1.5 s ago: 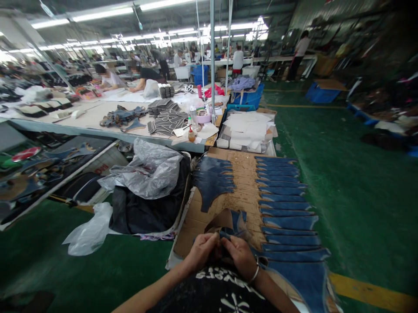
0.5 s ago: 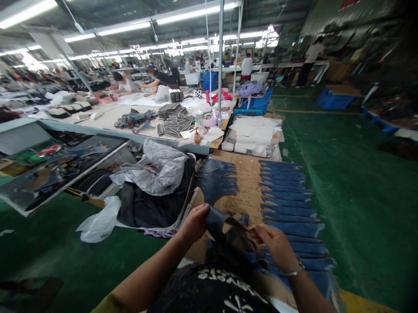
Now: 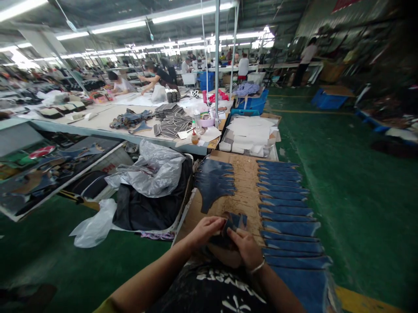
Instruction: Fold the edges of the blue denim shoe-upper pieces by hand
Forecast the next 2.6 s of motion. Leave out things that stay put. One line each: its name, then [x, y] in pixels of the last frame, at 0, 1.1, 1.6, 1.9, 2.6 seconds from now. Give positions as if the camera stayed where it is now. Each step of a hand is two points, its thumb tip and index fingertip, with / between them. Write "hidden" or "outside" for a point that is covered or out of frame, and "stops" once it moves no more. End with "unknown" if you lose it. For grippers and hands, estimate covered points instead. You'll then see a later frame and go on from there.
left hand: [224, 221]/[231, 227] [218, 230]/[220, 233] [216, 230]/[217, 232] [219, 237]/[220, 242] [222, 235]/[223, 236]
right hand: [228, 231]/[226, 242] [221, 224]/[219, 235] [221, 232]/[217, 233] [224, 235]/[221, 241] [222, 237]/[220, 239]

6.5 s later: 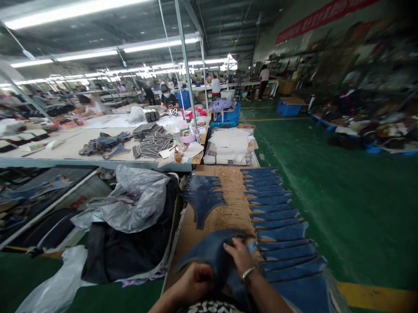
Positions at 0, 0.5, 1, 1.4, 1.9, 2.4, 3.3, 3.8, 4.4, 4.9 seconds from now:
blue denim shoe-upper piece: [228, 244] [238, 252] stops
blue denim shoe-upper piece: [212, 250] [210, 257] [219, 263] [203, 280] [214, 278] [213, 281] [211, 274] [212, 268] [217, 268] [221, 272]
left hand: [214, 289]/[212, 293] [204, 248]/[204, 246] [212, 275]/[209, 276] [205, 259]/[208, 259] [214, 276]/[216, 279] [211, 278]/[212, 281] [212, 269]/[211, 271] [211, 260]/[211, 265] [217, 265]/[214, 265] [223, 269]/[218, 267]
right hand: [225, 242]/[223, 242] [219, 273]/[214, 279] [229, 272]/[219, 247] [221, 289]/[205, 281] [220, 272]/[215, 275] [218, 273]/[216, 280] [215, 266]/[216, 274] [212, 260]/[216, 270] [222, 260]/[218, 266] [223, 267]/[220, 271]

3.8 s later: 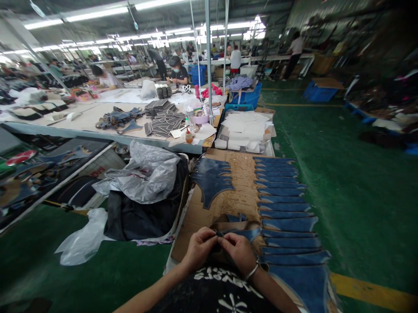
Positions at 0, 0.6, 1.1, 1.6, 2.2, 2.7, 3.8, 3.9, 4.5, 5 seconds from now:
blue denim shoe-upper piece: [219, 245] [224, 246] [227, 250] [226, 248] [230, 242] [218, 230] [228, 244] [229, 245] stops
left hand: [218, 238]/[218, 242] [225, 243]/[221, 243] [230, 248]/[225, 245] [227, 247]/[223, 239] [219, 258]/[221, 260] [202, 224]/[203, 231] [233, 240]/[233, 236] [233, 241]/[233, 236] [233, 247]/[231, 244] [234, 248]/[230, 248]
right hand: [219, 238]/[222, 248] [229, 240]/[225, 244] [229, 246]/[226, 249] [227, 245]/[223, 250] [245, 219]/[244, 227] [255, 212]/[252, 223] [235, 233]/[235, 245] [236, 233]/[236, 245] [235, 239]/[237, 250] [233, 241]/[239, 253]

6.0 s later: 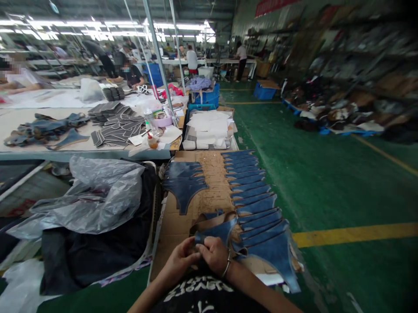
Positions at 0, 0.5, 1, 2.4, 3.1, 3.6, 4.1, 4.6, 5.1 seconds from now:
blue denim shoe-upper piece: [274, 252] [274, 252] [274, 252] [274, 252] [265, 261] [254, 271] [249, 254] [203, 242] [203, 248]
left hand: [202, 254]/[202, 239] [198, 247]/[198, 246] [185, 249]/[182, 243] [203, 269]/[209, 253] [207, 269]/[207, 264] [230, 272]/[242, 245] [201, 266]/[205, 250] [196, 230]/[203, 231] [205, 252]/[206, 254]
right hand: [199, 244]/[205, 256] [234, 229]/[226, 239] [257, 257]/[250, 247] [243, 258]/[247, 265] unknown

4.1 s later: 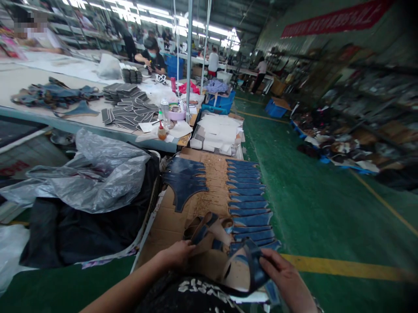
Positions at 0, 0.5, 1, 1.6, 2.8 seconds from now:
blue denim shoe-upper piece: [245, 265] [207, 246] [213, 254] [216, 264] [212, 255]
left hand: [193, 266]/[199, 251] [207, 232]/[211, 233] [215, 256]/[214, 257] [211, 266]/[215, 266] [213, 249]/[206, 256]
right hand: [261, 259]/[256, 253] [218, 257]/[212, 245] [223, 250]/[216, 246] [221, 258]/[219, 266] [217, 250]/[215, 258]

